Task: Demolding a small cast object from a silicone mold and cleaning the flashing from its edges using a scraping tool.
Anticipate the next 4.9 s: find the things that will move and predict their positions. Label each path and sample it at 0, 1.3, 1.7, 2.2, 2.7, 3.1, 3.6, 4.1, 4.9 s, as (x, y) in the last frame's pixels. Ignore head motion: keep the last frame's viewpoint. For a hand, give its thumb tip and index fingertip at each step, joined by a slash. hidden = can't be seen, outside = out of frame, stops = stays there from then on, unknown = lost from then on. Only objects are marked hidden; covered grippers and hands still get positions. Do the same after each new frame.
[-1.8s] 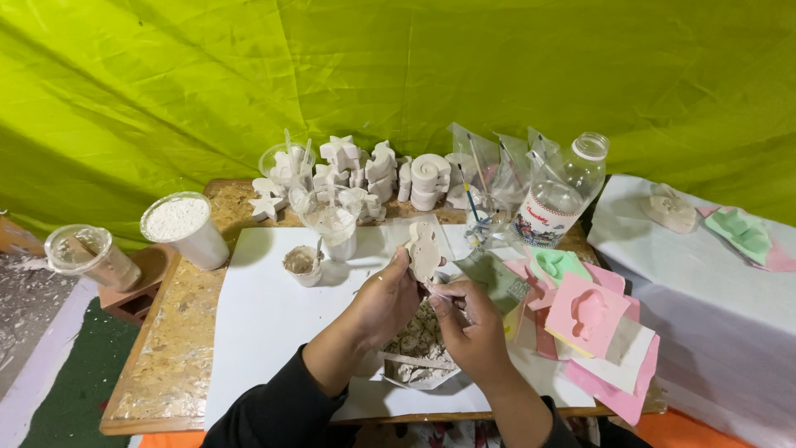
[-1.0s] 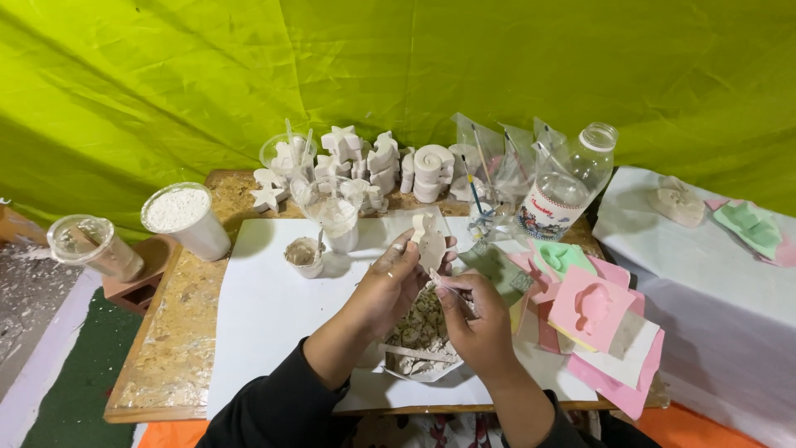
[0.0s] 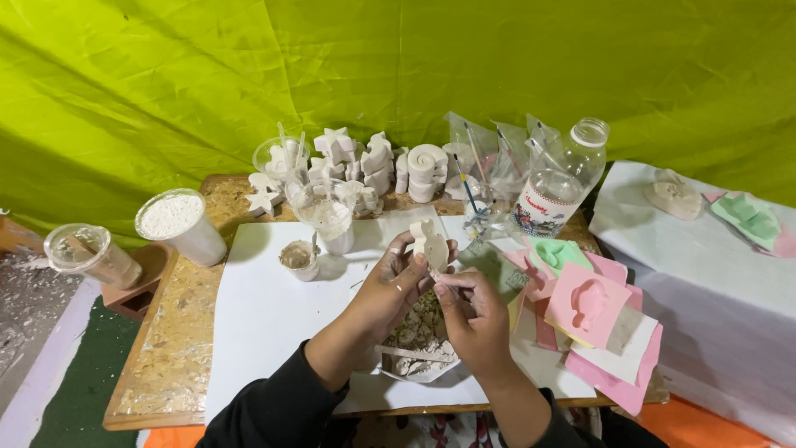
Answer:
small white plaster cast figure: (430, 245) (437, 263) (440, 267) (439, 269) (442, 270) (449, 282) (436, 273) (409, 248) (400, 244)
gray-green sandpaper piece: (490, 265) (490, 265) (490, 265) (490, 265) (490, 265) (490, 265) (490, 265) (490, 265) (470, 264)
thin scraping tool: (435, 275) (457, 264) (458, 264) (456, 274) (458, 273) (472, 265) (455, 268) (449, 275) hidden
left hand: (421, 257)/(423, 239) (421, 269)/(431, 244) (431, 275)/(444, 245) (441, 286)/(454, 254) (436, 284)/(448, 252) (445, 295)/(463, 280) (424, 277)/(444, 260) (396, 240)/(425, 228) (380, 231)/(415, 222)
right hand: (439, 291)/(439, 281) (463, 280)/(462, 272) (470, 276)/(468, 273) (464, 283)/(465, 275) (465, 282)/(469, 273) (478, 280)/(481, 271) (461, 285)/(465, 278) (456, 288)/(459, 275) (499, 273)/(490, 266)

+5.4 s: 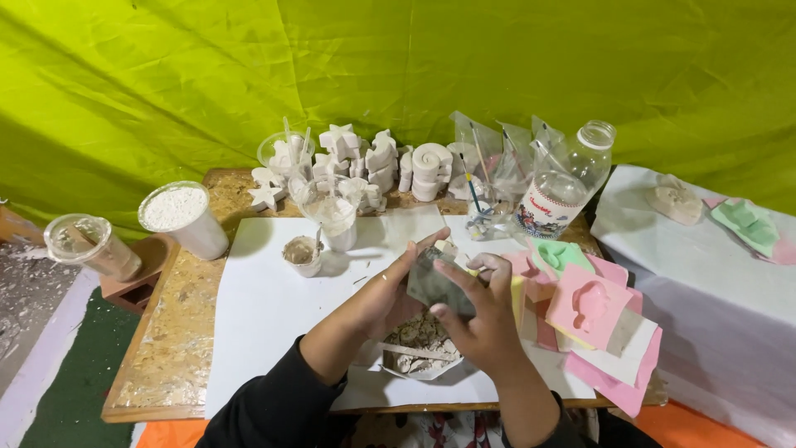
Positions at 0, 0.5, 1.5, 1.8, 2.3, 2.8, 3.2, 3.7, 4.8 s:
small white plaster cast figure: (444, 251) (432, 281) (436, 264) (435, 270) (427, 278) (431, 281) (428, 282) (431, 286) (432, 259)
gray-green sandpaper piece: (440, 283) (454, 269) (444, 276) (446, 276) (449, 271) (461, 271) (450, 280) (465, 271) (435, 289)
left hand: (415, 241)/(451, 229) (398, 237)/(458, 240) (391, 232)/(455, 244) (396, 235)/(461, 249) (392, 231)/(455, 248) (399, 237)/(449, 249) (405, 236)/(464, 261) (405, 239)/(444, 253) (364, 226)/(445, 232)
right hand: (435, 311)/(439, 267) (450, 297)/(442, 267) (438, 301)/(429, 273) (442, 300)/(430, 272) (444, 294)/(435, 266) (449, 295)/(444, 268) (444, 302)/(431, 276) (460, 292)/(455, 265) (432, 313)/(417, 285)

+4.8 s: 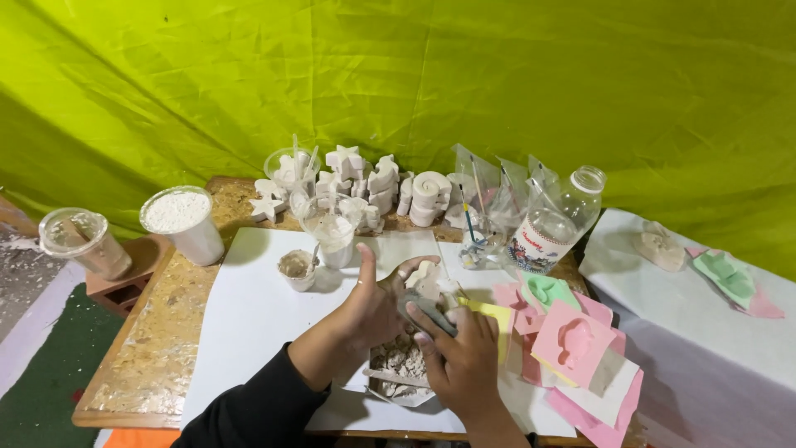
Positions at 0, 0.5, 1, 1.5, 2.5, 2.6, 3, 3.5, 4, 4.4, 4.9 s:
small white plaster cast figure: (425, 283) (415, 271) (410, 280) (414, 282) (417, 301) (415, 301) (419, 305) (432, 295) (424, 309) (420, 306) (431, 294)
gray-green sandpaper piece: (427, 312) (432, 307) (429, 308) (425, 307) (449, 297) (444, 299) (440, 300) (415, 318) (454, 296) (448, 300) (427, 307)
left hand: (361, 245)/(440, 257) (371, 238)/(427, 249) (408, 263)/(429, 260) (419, 272)/(446, 288) (421, 277)/(443, 279) (420, 275)/(443, 276) (415, 265)/(448, 278) (399, 251)/(446, 283) stops
right hand: (422, 336)/(409, 307) (425, 331)/(415, 302) (429, 328)/(417, 301) (424, 331)/(413, 304) (442, 321)/(441, 291) (437, 322)/(434, 292) (433, 323)/(429, 293) (414, 340)/(399, 314) (448, 317)/(443, 286) (440, 323)/(430, 300) (423, 332)/(415, 305)

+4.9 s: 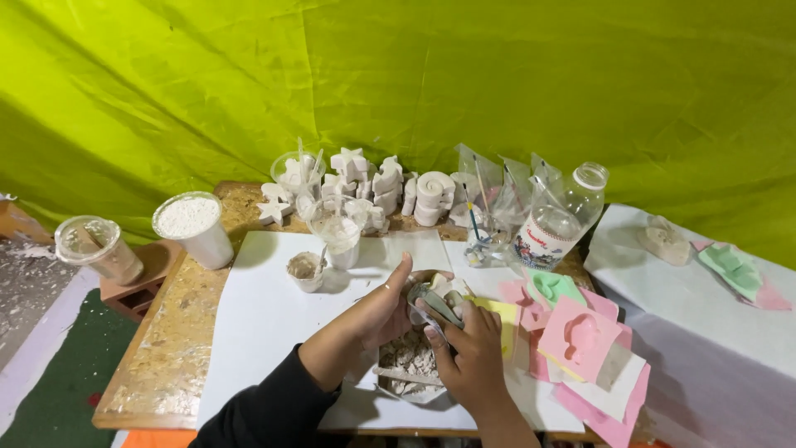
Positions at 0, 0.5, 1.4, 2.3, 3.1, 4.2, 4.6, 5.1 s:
small white plaster cast figure: (438, 292) (442, 292) (428, 283) (431, 293) (437, 292) (434, 301) (432, 303) (430, 309)
gray-green sandpaper piece: (434, 305) (433, 307) (434, 308) (459, 299) (425, 317) (443, 305) (445, 304) (457, 301)
right hand: (430, 329)/(421, 303) (431, 331)/(417, 306) (432, 332)/(418, 305) (451, 321)/(451, 291) (425, 340)/(410, 314) (437, 329)/(427, 303) (439, 328)/(433, 301) (452, 323)/(455, 302)

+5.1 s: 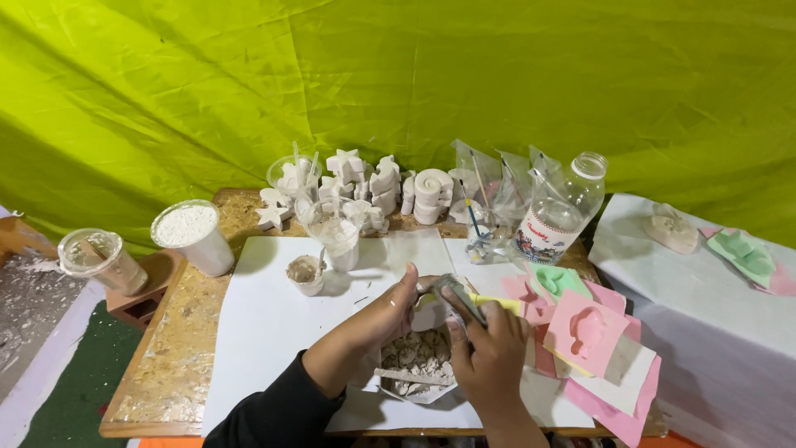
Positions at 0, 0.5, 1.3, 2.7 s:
gray-green sandpaper piece: (458, 300) (418, 326) (486, 315) (487, 314)
left hand: (413, 264)/(456, 281) (391, 248)/(453, 271) (424, 273)/(458, 285) (445, 306)/(441, 273)
right hand: (454, 321)/(456, 300) (418, 348)/(402, 323) (481, 334)/(484, 304) (486, 331)/(475, 310)

